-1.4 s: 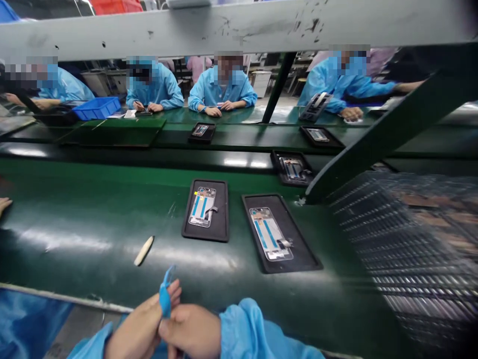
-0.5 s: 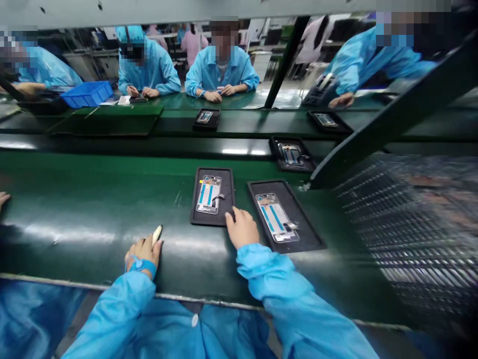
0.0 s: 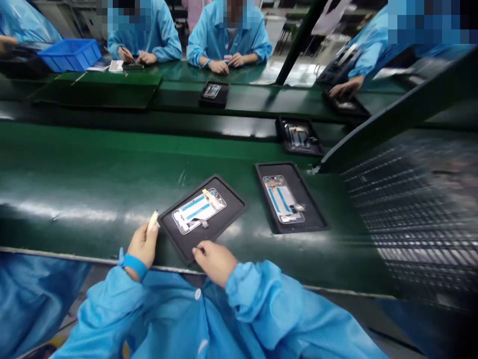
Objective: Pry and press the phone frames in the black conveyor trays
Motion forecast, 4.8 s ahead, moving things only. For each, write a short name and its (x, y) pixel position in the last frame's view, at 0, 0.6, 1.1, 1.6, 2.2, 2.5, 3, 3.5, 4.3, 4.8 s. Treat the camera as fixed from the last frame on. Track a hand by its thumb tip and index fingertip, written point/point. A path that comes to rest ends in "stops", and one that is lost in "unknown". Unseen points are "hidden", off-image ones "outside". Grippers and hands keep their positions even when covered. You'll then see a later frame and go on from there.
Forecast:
cream plastic pry tool: (152, 224) (202, 270) (214, 293) (208, 220) hidden hidden hidden (237, 240) (227, 236) (224, 237)
black tray with phone frame: (202, 216) (192, 226) (192, 226) (188, 226) (192, 223) (191, 223) (195, 223) (199, 227) stops
left hand: (158, 226)/(160, 223) (202, 285)/(202, 264) (194, 282)/(202, 278) (181, 253)/(182, 240) (203, 244)/(204, 238) (206, 230)/(206, 227) (207, 236)/(208, 233) (210, 238)/(210, 239) (210, 238)/(211, 237) (212, 238)/(212, 235)
right hand: (195, 249)/(194, 248) (199, 258)/(202, 240) (205, 267)/(192, 285) (206, 225)/(199, 215) (189, 218)/(191, 219) (219, 216)/(216, 215) (213, 236)/(214, 245) (240, 217)/(236, 215) (237, 233)/(235, 223) (231, 233)/(223, 229)

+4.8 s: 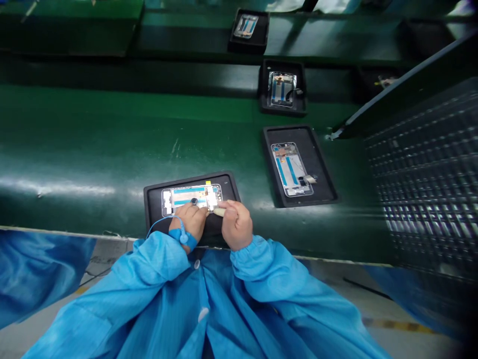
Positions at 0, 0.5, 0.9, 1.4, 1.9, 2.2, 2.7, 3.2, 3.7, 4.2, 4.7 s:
cream plastic pry tool: (220, 211) (221, 211) (221, 211) (220, 209) (220, 207) (218, 205) (216, 192) (212, 189) (217, 189) (223, 188) (247, 197)
left hand: (207, 212)/(207, 209) (205, 211)/(205, 214) (205, 211)/(204, 214) (205, 212)/(204, 214) (188, 198)/(192, 189) (202, 194)/(204, 191) (200, 195)/(200, 192) (200, 196)/(203, 192) (199, 197)/(203, 193) (199, 193)/(199, 189) (165, 232)/(162, 216)
right hand: (228, 208)/(219, 203) (233, 206)/(229, 198) (230, 209)/(227, 201) (203, 204)/(202, 209) (231, 187)/(225, 187) (228, 188)/(223, 186) (226, 174)/(220, 172) (219, 178)/(216, 172) (203, 182)/(199, 181) (240, 170)/(231, 173) (255, 173)/(251, 175)

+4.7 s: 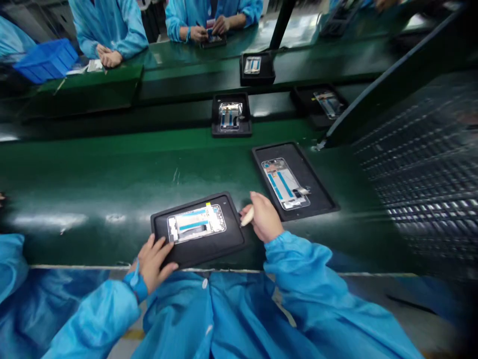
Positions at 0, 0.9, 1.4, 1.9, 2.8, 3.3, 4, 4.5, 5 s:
cream plastic pry tool: (247, 216) (232, 154) hidden hidden hidden hidden (242, 261) (241, 259) (239, 258)
black tray with phone frame: (198, 229) (70, 185) (18, 218) stops
black tray with film-covered phone frame: (232, 115) (232, 115) (217, 116) (201, 208) (203, 220) (202, 216) (203, 226) (202, 229) (202, 230)
left hand: (173, 259)/(170, 242) (110, 197)/(103, 201) (134, 214)/(130, 214) (176, 232)/(169, 218) (186, 231)/(193, 222) (179, 238)/(185, 228) (205, 242)/(207, 239) (205, 237)/(207, 236) (208, 240)/(211, 240)
right hand: (250, 192)/(248, 195) (225, 147)/(225, 152) (224, 137)/(231, 137) (181, 259)/(187, 260) (205, 252)/(207, 248) (208, 217)/(215, 227) (208, 235)/(214, 248) (215, 236)/(214, 240) (217, 235)/(217, 238)

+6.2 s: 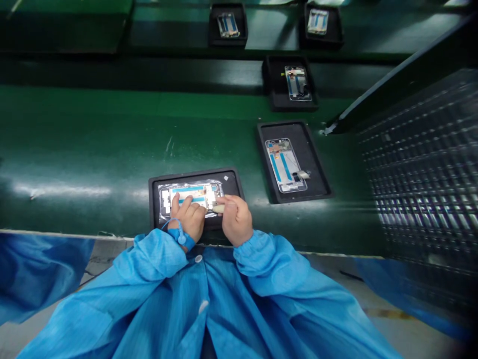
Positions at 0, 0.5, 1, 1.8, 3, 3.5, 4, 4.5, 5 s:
cream plastic pry tool: (218, 208) (222, 203) (221, 199) (211, 191) (210, 186) (214, 183) (261, 172) (248, 132) hidden
black tray with film-covered phone frame: (196, 202) (196, 203) (194, 200) (196, 203) (195, 203) (191, 203) (189, 192) (50, 154) (50, 150)
black tray with phone frame: (292, 84) (292, 84) (292, 84) (292, 84) (292, 84) (292, 84) (292, 84) (292, 84) (249, 31)
left hand: (202, 212)/(205, 212) (203, 209)/(205, 210) (199, 195)/(200, 194) (200, 196)/(201, 193) (198, 194)/(198, 195) (155, 201)/(154, 195) (162, 227)/(160, 231) (89, 166)/(87, 177) (138, 180)/(131, 177)
right hand: (227, 204)/(220, 198) (231, 184)/(222, 189) (235, 179)/(225, 182) (221, 177)/(218, 173) (223, 167)/(215, 174) (227, 161)/(220, 167) (282, 150)/(270, 155) (241, 124)/(239, 131) (247, 103)/(248, 107)

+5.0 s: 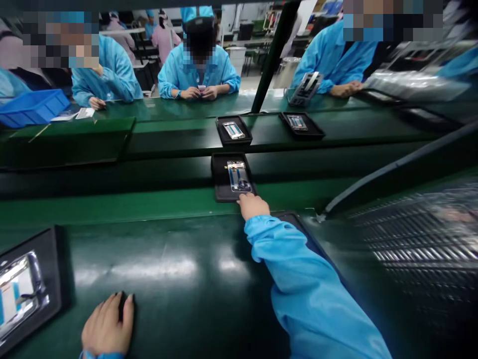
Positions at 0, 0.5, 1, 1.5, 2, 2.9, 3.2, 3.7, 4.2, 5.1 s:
black tray with phone frame: (234, 177) (195, 301) outside outside outside outside outside outside outside outside
left hand: (129, 300)/(121, 294) (139, 328)/(142, 314) outside/(129, 356) outside/(128, 335) (127, 345)/(121, 327) outside outside outside outside/(185, 357) outside
right hand: (240, 199)/(241, 199) outside outside outside/(217, 354) outside outside/(203, 348) (172, 348)/(172, 302) (190, 320)/(193, 305) outside/(199, 342) (199, 347)/outside

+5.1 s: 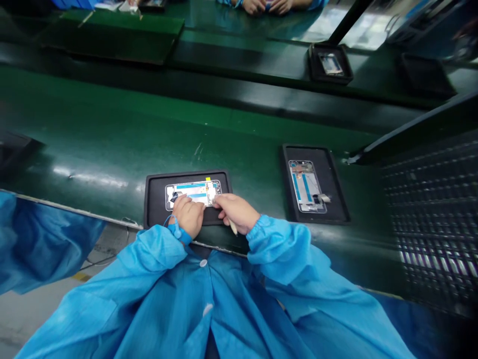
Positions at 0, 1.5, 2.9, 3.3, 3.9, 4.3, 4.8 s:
cream plastic pry tool: (232, 225) (211, 201) (224, 200) (225, 207) (221, 202) (212, 196) (210, 197)
black tray with phone frame: (188, 199) (188, 201) (200, 205) (201, 211) (188, 205) stops
left hand: (203, 207)/(205, 207) (205, 206)/(206, 207) (206, 196)/(205, 197) (202, 207)/(202, 205) (201, 201)/(204, 197) stops
right hand: (215, 197)/(214, 203) (213, 189)/(211, 192) (232, 182)/(230, 185) (230, 187)/(229, 190) (232, 183)/(228, 184) (219, 183)/(217, 179) (215, 187)/(214, 182)

